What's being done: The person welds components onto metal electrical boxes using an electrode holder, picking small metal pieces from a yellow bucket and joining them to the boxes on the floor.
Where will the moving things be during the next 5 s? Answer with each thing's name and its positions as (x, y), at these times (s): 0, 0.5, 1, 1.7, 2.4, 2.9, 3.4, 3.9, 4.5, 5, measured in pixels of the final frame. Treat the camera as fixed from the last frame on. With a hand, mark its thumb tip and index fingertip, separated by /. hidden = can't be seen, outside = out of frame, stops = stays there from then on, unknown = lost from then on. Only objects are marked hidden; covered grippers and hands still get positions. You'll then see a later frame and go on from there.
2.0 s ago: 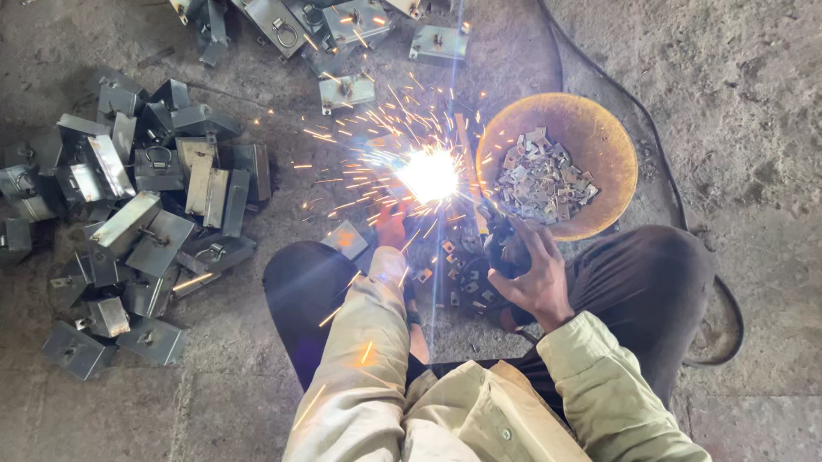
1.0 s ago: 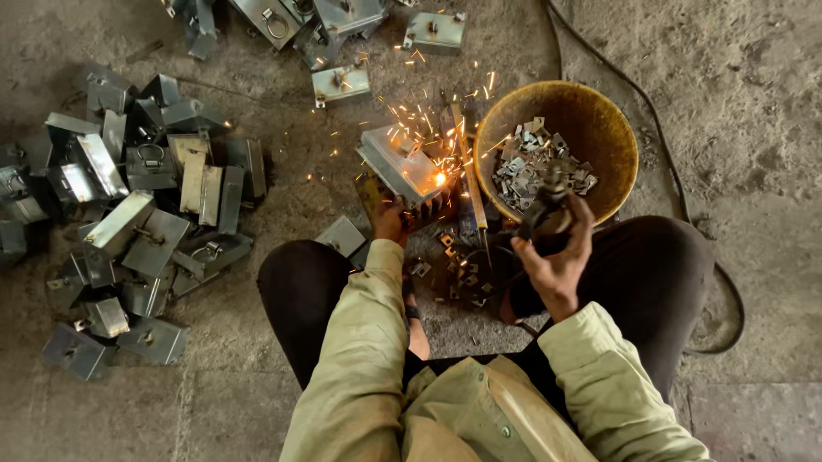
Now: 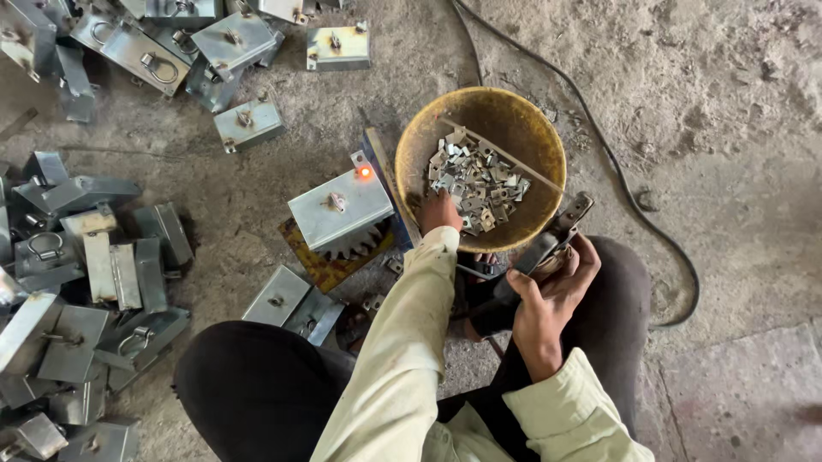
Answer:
electrode holder: (550, 244) (511, 260) (417, 292) (400, 311) (390, 318) (390, 318) (377, 326) (453, 283) (470, 281) (467, 284)
metal electrical box: (339, 208) (339, 208) (339, 208) (339, 208) (339, 208) (339, 208) (339, 208) (339, 208) (343, 209) (350, 235)
small metal tab: hidden (362, 260) (299, 266) (317, 262) (318, 260) hidden hidden hidden (324, 250) (308, 214)
left hand: (453, 214)/(444, 197) (358, 271)/(350, 261) (306, 263)/(302, 263) (324, 257)/(324, 257) (322, 259)/(325, 260) (325, 254)/(297, 251) (326, 253)/(320, 249) (325, 255)/(318, 249) (300, 203)/(284, 199) (331, 263)/(342, 262)
right hand: (511, 273)/(574, 233) (485, 293)/(538, 245) (404, 326)/(442, 271) (386, 348)/(409, 291) (384, 353)/(399, 295) (380, 350)/(394, 294) (377, 356)/(380, 304) (443, 300)/(466, 253) (477, 265)/(468, 263) (472, 268)/(465, 262)

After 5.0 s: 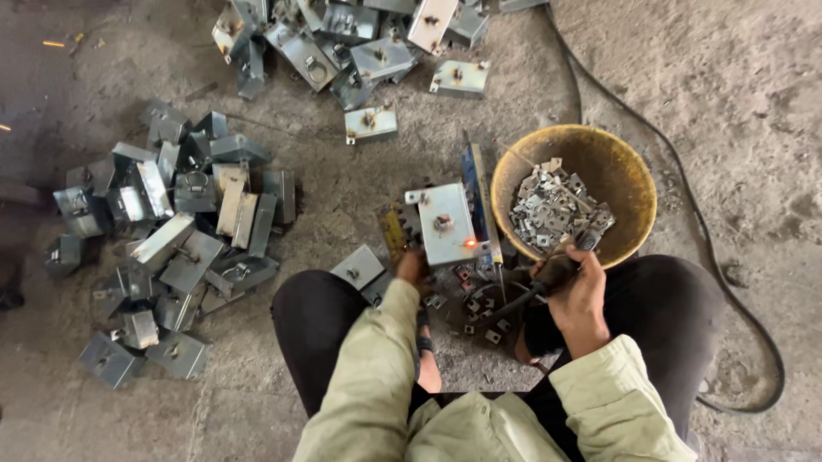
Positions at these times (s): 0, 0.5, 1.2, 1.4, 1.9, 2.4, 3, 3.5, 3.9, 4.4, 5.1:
electrode holder: (563, 264) (543, 251) (506, 266) (508, 263) (507, 258) (511, 259) (582, 246) (550, 249) (548, 257) (564, 241) (540, 249)
metal electrical box: (444, 223) (421, 201) (418, 192) (414, 193) (411, 191) (413, 193) (413, 204) outside hidden hidden hidden
metal electrical box: (365, 293) (365, 293) (365, 293) (365, 293) (365, 293) (365, 293) (365, 293) (365, 293) (365, 293) (365, 293) (314, 321)
small metal tab: (412, 198) (385, 180) hidden hidden hidden hidden hidden hidden hidden hidden hidden
left hand: (421, 244)/(430, 246) (413, 231)/(412, 222) (422, 230)/(419, 223) (425, 227)/(422, 222) (418, 229)/(414, 219) (419, 230)/(412, 222) (415, 227)/(413, 223) (320, 46)/(277, 26) (321, 335)/(295, 334) (352, 354)/(326, 345) (333, 308)/(332, 311)
right hand: (571, 250)/(565, 246) (513, 281)/(566, 232) (496, 296)/(517, 236) (496, 293)/(516, 237) (497, 288)/(522, 231) (497, 287)/(522, 231) (543, 264)/(600, 233) (526, 274)/(567, 234) (526, 274)/(561, 234) (549, 264)/(574, 234) (521, 266)/(551, 231)

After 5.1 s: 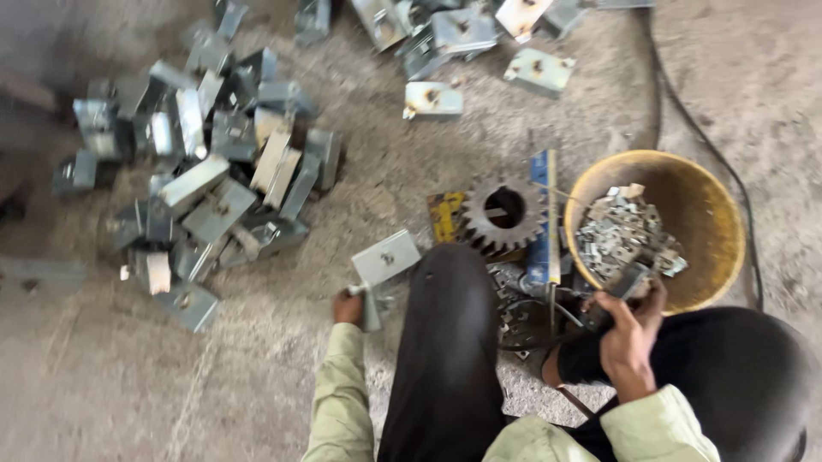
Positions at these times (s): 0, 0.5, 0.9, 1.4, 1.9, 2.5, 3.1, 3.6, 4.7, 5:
electrode holder: (627, 286) (670, 294) (704, 299) (765, 323) (766, 320) (770, 323) (764, 320) (765, 317) (725, 298) (669, 281)
metal electrical box: (370, 308) (480, 170) (488, 200) (500, 198) stops
left hand: (366, 284)/(362, 285) (421, 133)/(429, 143) (441, 178)/(431, 175) (605, 251)/(613, 220) (580, 249)/(581, 242) (595, 250)/(600, 234) (593, 236)/(585, 219) (579, 232)/(581, 220) (586, 204)/(580, 200) (511, 229)/(514, 232)
right hand: (602, 299)/(642, 269) (637, 310)/(679, 283) (669, 310)/(717, 289) (722, 323)/(775, 315) (727, 321)/(772, 310) (731, 326)/(774, 313) (724, 325)/(765, 311) (726, 323)/(764, 308) (693, 303)/(733, 288) (635, 293)/(687, 272)

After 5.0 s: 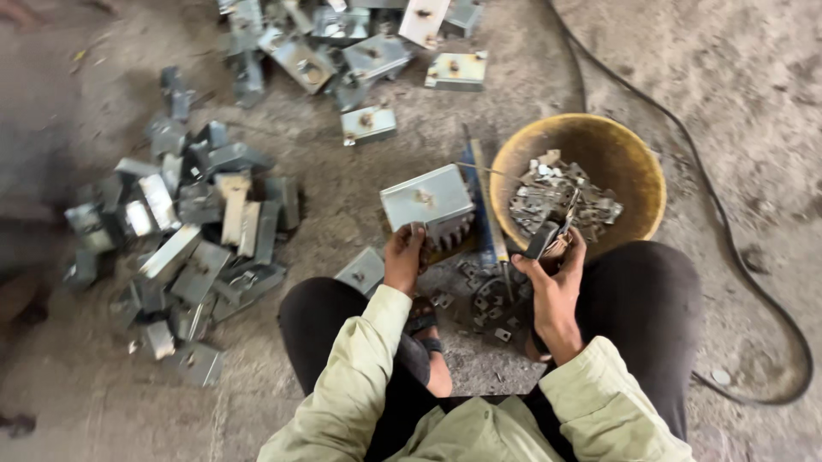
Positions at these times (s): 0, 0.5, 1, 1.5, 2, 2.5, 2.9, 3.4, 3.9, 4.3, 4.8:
electrode holder: (546, 239) (483, 259) (481, 263) (455, 280) (457, 285) (458, 286) (454, 285) (452, 286) (477, 270) (520, 258) (550, 257)
metal electrical box: (425, 199) (425, 199) (425, 199) (425, 199) (425, 199) (425, 199) (425, 199) (425, 199) (425, 199) (404, 211) (419, 227)
small metal tab: (419, 228) (374, 242) (382, 242) (389, 242) (388, 242) hidden hidden hidden hidden hidden hidden
left hand: (418, 231)/(425, 232) (377, 243)/(369, 242) (385, 245)/(378, 244) (390, 247)/(387, 247) (387, 246)/(391, 249) (387, 245)/(388, 242) (392, 248)/(376, 244) (392, 246)/(385, 245) (387, 244)/(389, 243) (362, 195)/(356, 201) (398, 247)/(397, 246)
right hand: (518, 259)/(562, 225) (460, 285)/(506, 241) (460, 275)/(503, 239) (440, 316)/(475, 262) (441, 316)/(470, 266) (443, 318)/(472, 268) (442, 315)/(466, 266) (437, 317)/(459, 266) (453, 296)/(489, 250) (497, 278)/(534, 245) (527, 271)/(564, 245)

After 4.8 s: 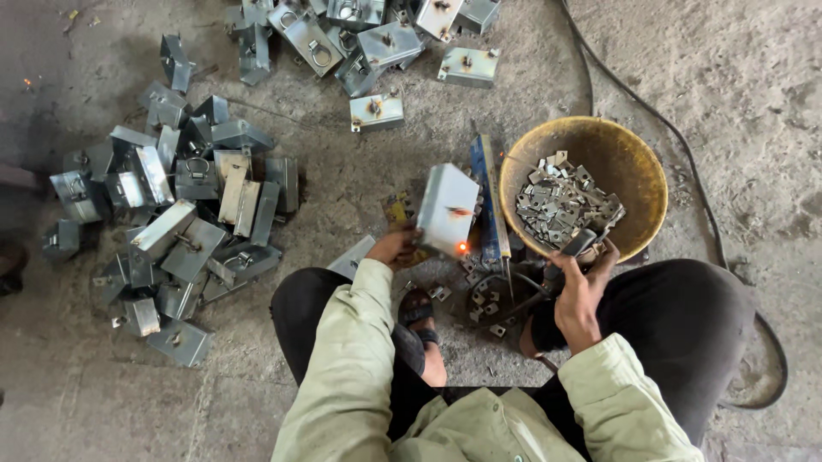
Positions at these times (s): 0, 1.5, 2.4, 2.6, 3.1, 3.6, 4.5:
electrode holder: (581, 244) (507, 248) (530, 241) (556, 235) (562, 232) (563, 235) (527, 237)
metal electrical box: (447, 209) (409, 181) (417, 183) (418, 190) (436, 180) (441, 190) (445, 193)
left hand: (420, 230)/(418, 229) (420, 220)/(415, 211) (413, 215)/(415, 218) (421, 222)/(424, 225) (462, 198)/(460, 200) (445, 220)/(448, 219) (430, 236)/(433, 233)
right hand: (557, 256)/(595, 233) (492, 276)/(518, 230) (507, 262)/(551, 224) (530, 252)/(577, 220) (537, 254)/(580, 220) (539, 251)/(581, 217) (505, 255)/(551, 222)

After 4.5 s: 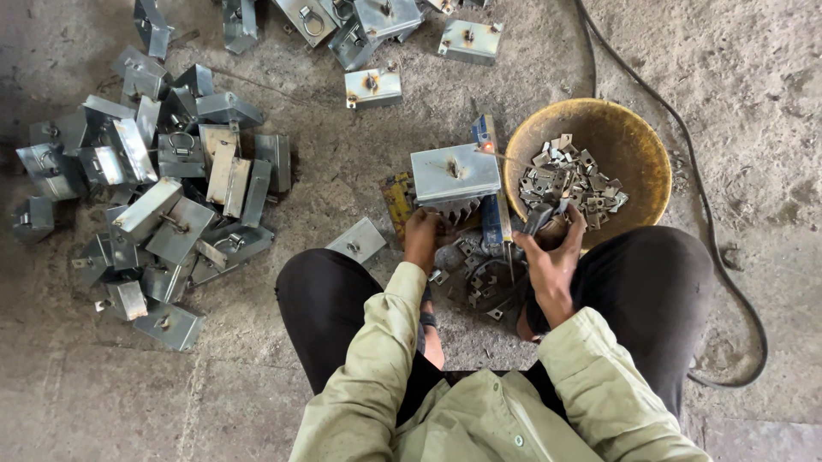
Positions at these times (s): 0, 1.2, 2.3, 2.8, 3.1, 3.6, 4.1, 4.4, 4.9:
electrode holder: (541, 219) (501, 243) (496, 251) (496, 250) (496, 250) (492, 252) (535, 240) (544, 234) (557, 229)
metal electrical box: (455, 173) (455, 173) (455, 173) (455, 173) (455, 173) (455, 173) (455, 173) (455, 178) (447, 198)
small metal tab: (484, 137) (484, 137) (484, 137) (484, 137) (484, 137) (484, 140) (483, 144) (483, 146) (418, 167)
small metal tab: hidden (430, 199) (426, 203) hidden hidden hidden hidden (424, 210) (481, 224)
left hand: (437, 214)/(440, 211) (425, 207)/(422, 206) (422, 204)/(415, 206) (420, 210)/(420, 211) (419, 214)/(407, 207) (416, 209)/(413, 214) (422, 207)/(418, 213) (415, 163)/(401, 146) (418, 216)/(428, 217)
right hand: (517, 237)/(566, 204) (479, 266)/(517, 219) (473, 273)/(508, 229) (475, 273)/(508, 228) (475, 273)/(505, 230) (473, 277)/(500, 230) (501, 251)/(554, 217) (516, 249)/(566, 220) (533, 242)/(572, 217)

